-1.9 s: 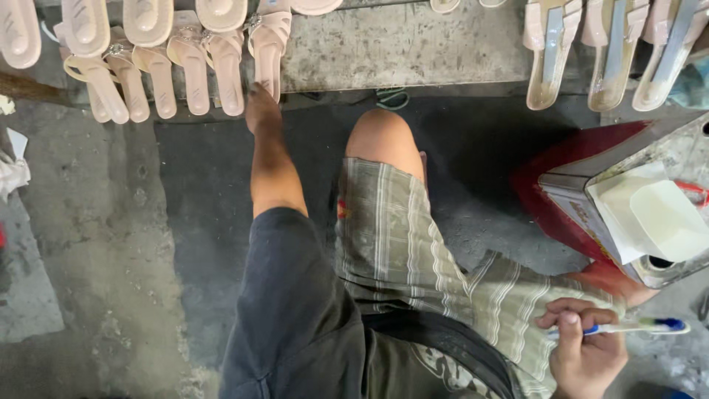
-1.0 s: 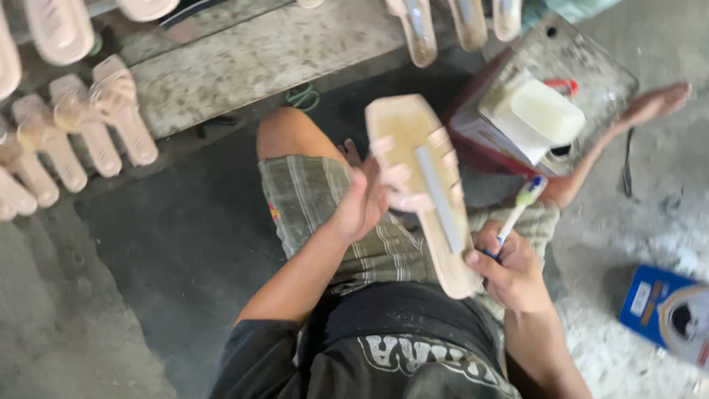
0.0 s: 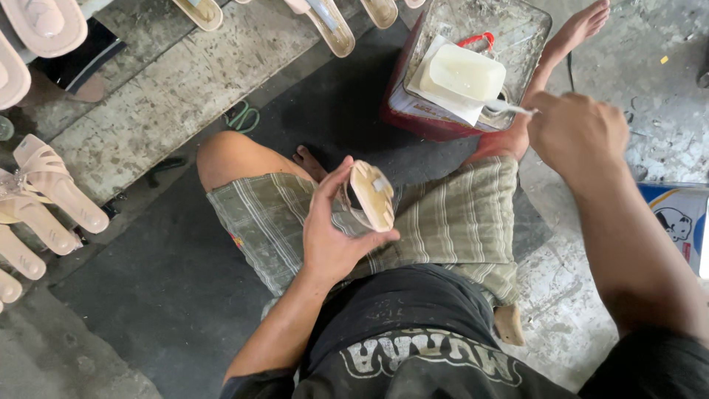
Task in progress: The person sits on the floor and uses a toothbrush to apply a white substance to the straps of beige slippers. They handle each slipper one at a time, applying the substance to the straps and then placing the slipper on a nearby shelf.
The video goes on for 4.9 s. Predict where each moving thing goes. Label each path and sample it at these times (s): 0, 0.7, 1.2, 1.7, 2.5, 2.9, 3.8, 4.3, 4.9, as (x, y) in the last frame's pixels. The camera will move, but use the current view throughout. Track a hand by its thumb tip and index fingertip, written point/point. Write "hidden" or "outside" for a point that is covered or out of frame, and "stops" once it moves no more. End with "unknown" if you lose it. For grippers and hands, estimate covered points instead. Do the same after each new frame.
blue and white toothbrush: (527, 111) (454, 207) (457, 231) (457, 229) (458, 239) (466, 230) (463, 221) (465, 219) (469, 217)
beige strappy slipper: (371, 196) (404, 182) (404, 185) (418, 204) (418, 216) (441, 252) (422, 255) (423, 258) (420, 265)
left hand: (399, 238)/(348, 169) (419, 236)/(399, 204) (420, 238)/(396, 205) (429, 254)/(403, 205) (432, 272)/(398, 186) (432, 284)/(425, 191) (385, 211)/(405, 164) (393, 214)/(408, 166) (390, 226)/(417, 181)
right hand: (533, 113)/(529, 103) (457, 213)/(460, 202) (454, 227)/(457, 218) (453, 229)/(456, 221) (458, 237)/(462, 231) (467, 227)/(472, 221) (465, 215)/(470, 210) (470, 215)/(472, 209) (475, 214)/(475, 207)

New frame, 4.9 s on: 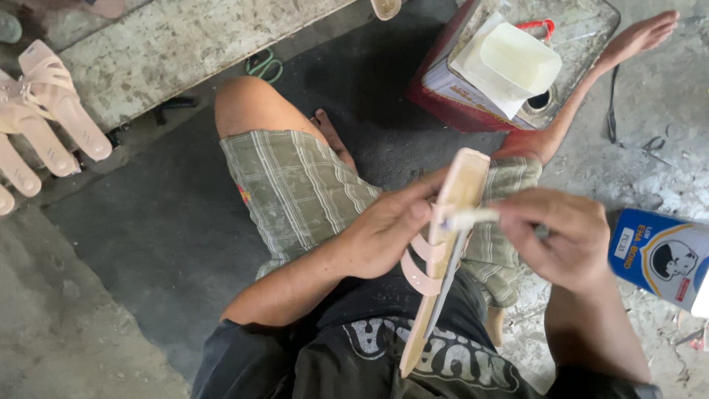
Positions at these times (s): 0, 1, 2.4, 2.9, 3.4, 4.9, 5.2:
blue and white toothbrush: (498, 215) (566, 82) (486, 219) (509, 228) (483, 254) (493, 258) (482, 249)
beige strappy slipper: (441, 255) (415, 256) (448, 240) (446, 271) (442, 248) (435, 229) (429, 226)
left hand: (420, 208)/(452, 166) (392, 205)/(412, 175) (428, 203)/(426, 145) (431, 272)/(446, 183) (434, 268)/(427, 167) (431, 241)/(408, 147) (420, 230)/(396, 143)
right hand: (505, 213)/(508, 205) (547, 80)/(547, 71) (488, 220)/(490, 208) (502, 229)/(509, 217) (480, 251)/(488, 240) (491, 256)/(497, 246) (481, 257)/(485, 246)

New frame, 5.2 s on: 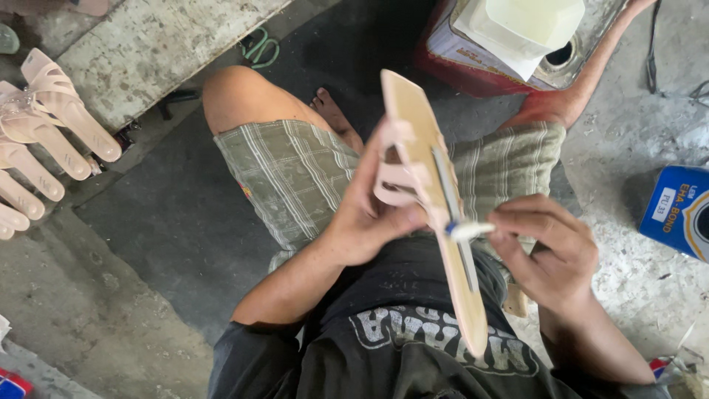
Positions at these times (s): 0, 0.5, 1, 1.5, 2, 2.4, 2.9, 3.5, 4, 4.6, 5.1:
blue and white toothbrush: (494, 227) (545, 198) (633, 209) (575, 14) (598, 86) (482, 203) (480, 209) (480, 233) (488, 208) (545, 122) (531, 141)
beige strappy slipper: (432, 208) (430, 193) (479, 148) (420, 157) (400, 162) (424, 170) (422, 158) (420, 140) (447, 160) (467, 176) (471, 186)
left hand: (422, 214)/(393, 119) (401, 171)/(398, 125) (450, 184)/(434, 116) (433, 212)/(407, 124) (422, 181)/(385, 143) (425, 185)/(418, 187) (424, 177)/(420, 177) (427, 157)/(413, 133) (446, 186)/(441, 136) (440, 218)/(459, 153) (446, 224)/(466, 156)
right hand: (493, 236)/(496, 224) (506, 202)/(509, 173) (546, 179)/(571, 191) (568, 17)/(565, 4) (599, 87)/(596, 77) (488, 208)/(483, 192) (480, 212)/(482, 201) (478, 234)/(479, 225) (485, 214)/(489, 205) (543, 135)/(554, 119) (532, 145)/(543, 135)

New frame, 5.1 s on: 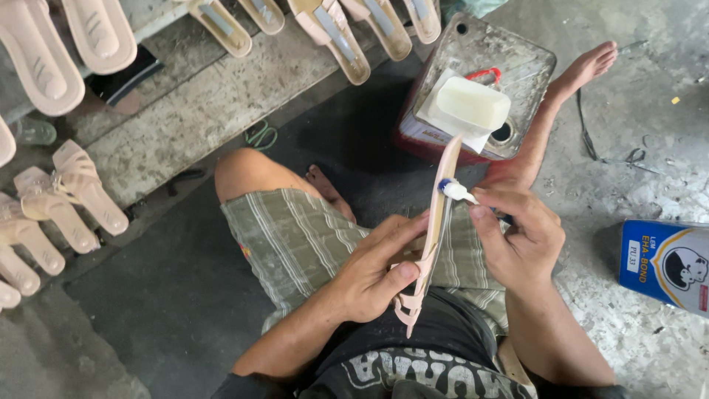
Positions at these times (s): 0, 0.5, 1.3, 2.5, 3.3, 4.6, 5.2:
blue and white toothbrush: (476, 201) (470, 236) (469, 254) (503, 110) (460, 242) (524, 208) (481, 151)
beige strappy slipper: (433, 236) (435, 236) (428, 236) (390, 215) (415, 205) (391, 213) (433, 238)
left hand: (416, 267)/(427, 213) (416, 260)/(426, 205) (408, 249)/(418, 197) (364, 218)/(385, 218) (405, 246)/(415, 233) (409, 260)/(412, 226) (388, 231)/(389, 215)
right hand: (478, 203)/(484, 196) (468, 235)/(475, 229) (470, 251)/(474, 244) (498, 112)/(500, 110) (462, 243)/(463, 235) (515, 233)/(485, 217) (472, 184)/(449, 177)

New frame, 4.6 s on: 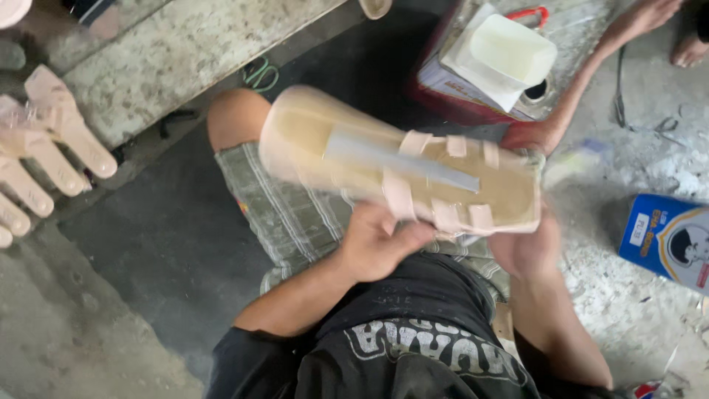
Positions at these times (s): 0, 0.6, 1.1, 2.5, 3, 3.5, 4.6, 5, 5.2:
blue and white toothbrush: (554, 175) (513, 106) (456, 54) (570, 174) (450, 158) (495, 185) (571, 116) (470, 199) (482, 192)
beige strappy slipper: (404, 172) (447, 200) (433, 145) outside stops
beige strappy slipper: (71, 122) (71, 122) (71, 122) (32, 124) (99, 107) (369, 151) (416, 161) (441, 159) (438, 159)
left hand: (423, 226)/(430, 189) (400, 192)/(405, 175) (392, 122)/(400, 77) (67, 140)/(39, 148) (192, 163)/(183, 148) (302, 147)/(347, 93) (414, 209)/(379, 140) (432, 215)/(424, 186) (433, 217)/(428, 187)
right hand: (539, 202)/(507, 182) (498, 143)/(472, 134) (455, 74)/(435, 78) (527, 174)/(536, 172) (420, 170)/(422, 157) (449, 213)/(443, 192) (574, 126)/(568, 113) (475, 205)/(475, 191) (485, 198)/(491, 188)

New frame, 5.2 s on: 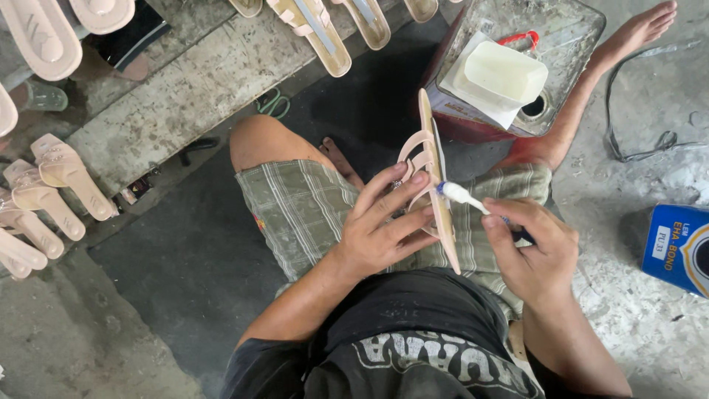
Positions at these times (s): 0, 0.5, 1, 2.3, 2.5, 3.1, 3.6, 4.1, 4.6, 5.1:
blue and white toothbrush: (486, 211) (482, 236) (485, 232) (497, 237) (503, 243) (491, 229) (504, 227) (496, 196) (475, 242) (544, 77)
beige strappy slipper: (435, 181) (439, 192) (454, 221) (468, 268) (466, 280) (452, 274) (448, 274) (439, 272) (416, 279) (415, 263)
left hand: (438, 236)/(430, 207) (442, 248)/(427, 208) (448, 271)/(435, 213) (446, 294)/(452, 193) (443, 289)/(454, 195) (417, 226)/(443, 174) (425, 225)/(441, 168) (406, 219)/(444, 185) (372, 217)/(422, 215) (382, 215)/(401, 190)
right hand: (489, 216)/(494, 206) (479, 237)/(480, 227) (487, 235)/(492, 226) (499, 234)/(508, 227) (504, 237)/(512, 232) (494, 227)/(505, 220) (507, 225)/(514, 217) (500, 208)/(504, 198) (482, 249)/(483, 240) (532, 83)/(533, 79)

